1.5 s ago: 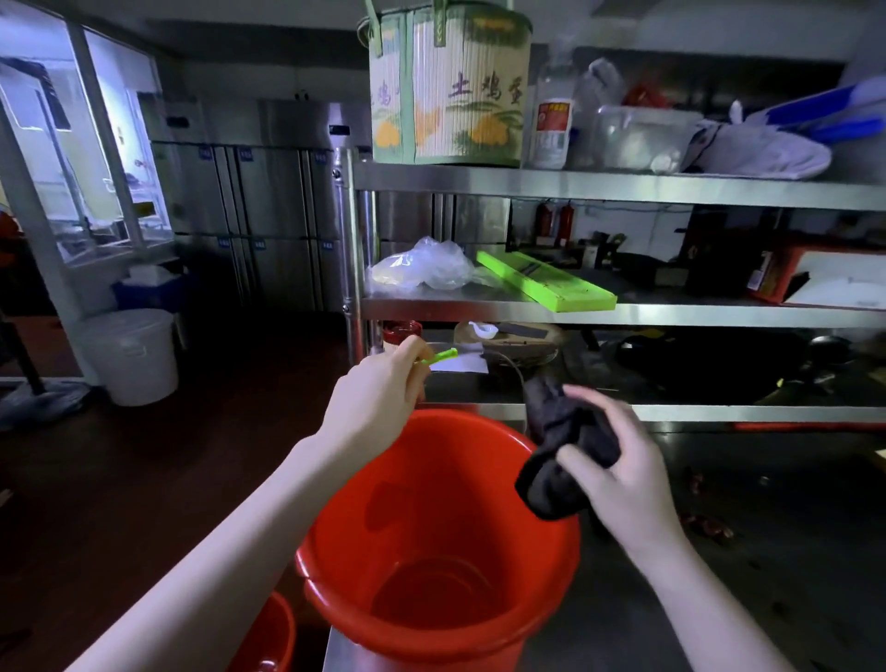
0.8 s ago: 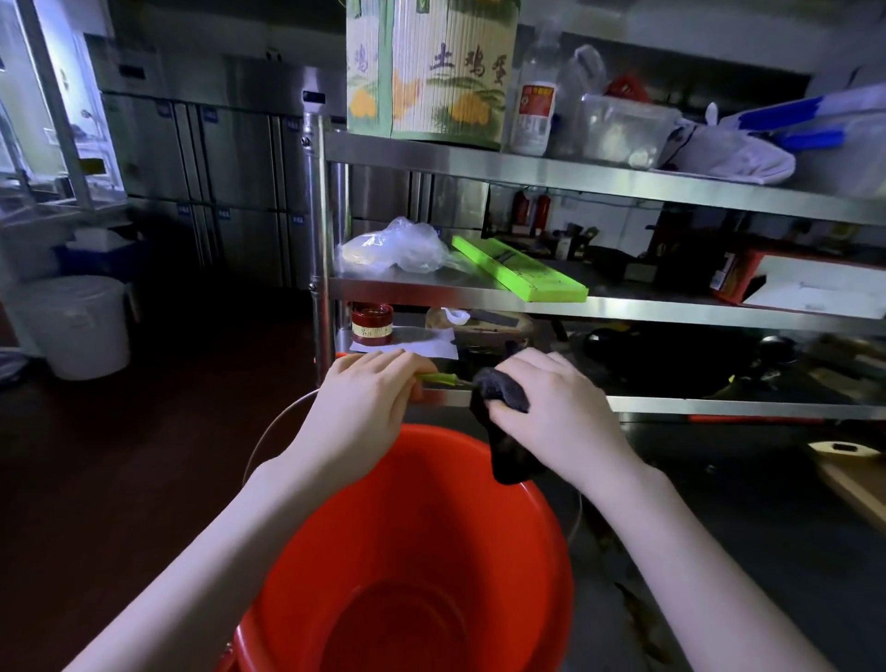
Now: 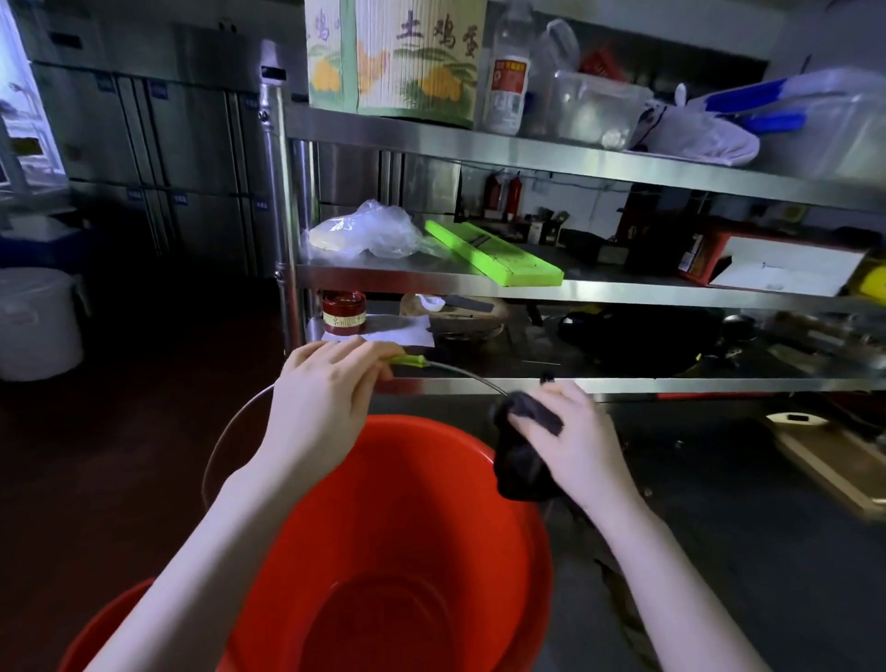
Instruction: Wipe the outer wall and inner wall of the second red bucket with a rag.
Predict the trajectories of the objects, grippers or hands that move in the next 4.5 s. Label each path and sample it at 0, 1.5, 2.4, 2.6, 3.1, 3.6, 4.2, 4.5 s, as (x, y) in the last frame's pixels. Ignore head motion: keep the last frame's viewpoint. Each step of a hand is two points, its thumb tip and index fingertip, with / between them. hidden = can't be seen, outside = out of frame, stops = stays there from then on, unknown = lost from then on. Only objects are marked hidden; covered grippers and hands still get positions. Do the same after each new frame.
red bucket with wire handle: (385, 561) (433, 556) (437, 541) (470, 555) (469, 559) (472, 552) (457, 568) (466, 584)
dark rag: (525, 449) (498, 422) (576, 344) (537, 369) (560, 412) (549, 406) (598, 473) (615, 545)
left hand: (373, 361)/(394, 355) (408, 357)/(443, 331) (472, 358)/(463, 341) (488, 373)/(461, 374) (473, 378)/(476, 380) (462, 377)/(464, 379) (500, 371)/(485, 371) (506, 372)/(490, 374)
right hand: (514, 417)/(513, 403) (499, 388)/(500, 374) (583, 296)/(579, 293) (519, 325)/(524, 317) (519, 387)/(520, 360) (521, 388)/(520, 365) (590, 442)/(594, 429) (610, 514)/(613, 502)

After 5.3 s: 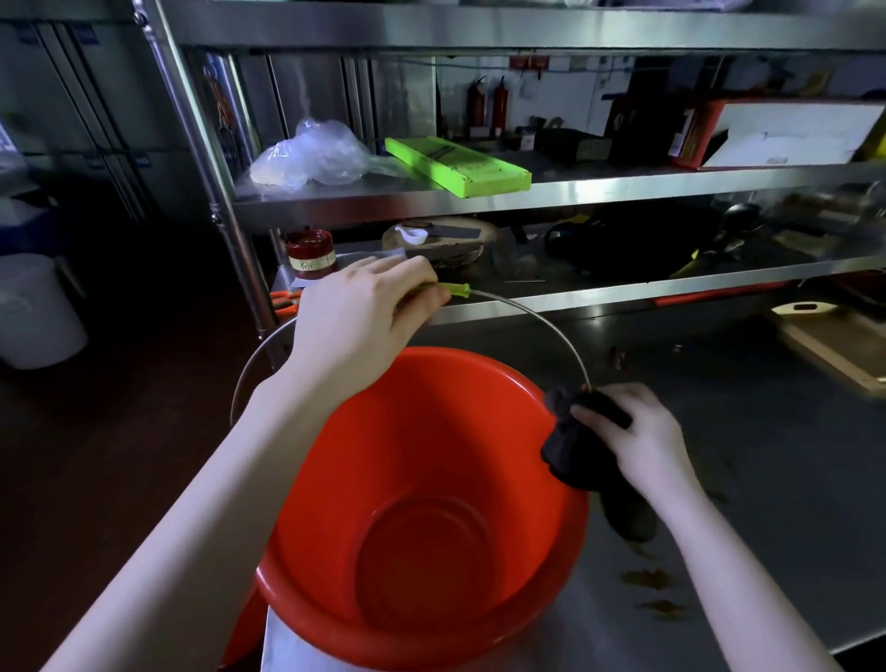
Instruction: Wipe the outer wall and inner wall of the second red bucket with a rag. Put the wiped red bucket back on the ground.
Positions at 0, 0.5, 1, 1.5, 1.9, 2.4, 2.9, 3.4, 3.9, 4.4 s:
red bucket with wire handle: (424, 509) (423, 507) (412, 504) (408, 497) (339, 524) (54, 661) outside outside outside outside
dark rag: (592, 453) (528, 351) (616, 472) (555, 546) (555, 546) (555, 546) hidden hidden hidden hidden
left hand: (442, 283)/(429, 294) (437, 284)/(424, 297) (395, 293)/(390, 239) (278, 466)/(244, 400) (178, 559)/(185, 544) outside outside outside outside outside
right hand: (578, 413)/(582, 404) (515, 315)/(516, 296) (616, 418)/(618, 414) (519, 458)/(540, 401) (449, 444)/(453, 387) (205, 514)/(208, 442) (98, 643)/(129, 571) outside outside outside/(257, 663)

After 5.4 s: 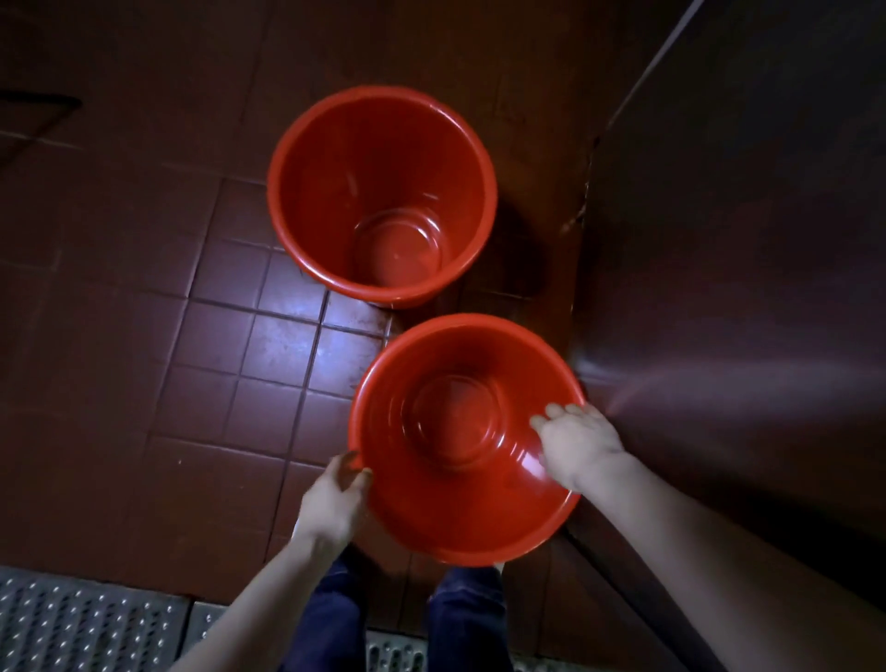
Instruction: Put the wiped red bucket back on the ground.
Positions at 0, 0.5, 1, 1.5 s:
red bucket with wire handle: (468, 438) (468, 409) stops
red bucket with wire handle: (382, 197) (384, 196) (415, 199) (505, 208)
left hand: (370, 467)/(360, 452) (325, 271)/(292, 252) (354, 282)/(336, 251) (431, 278)/(427, 251)
right hand: (539, 442)/(529, 417) (440, 284)/(435, 249) (473, 284)/(470, 257) (538, 300)/(548, 274)

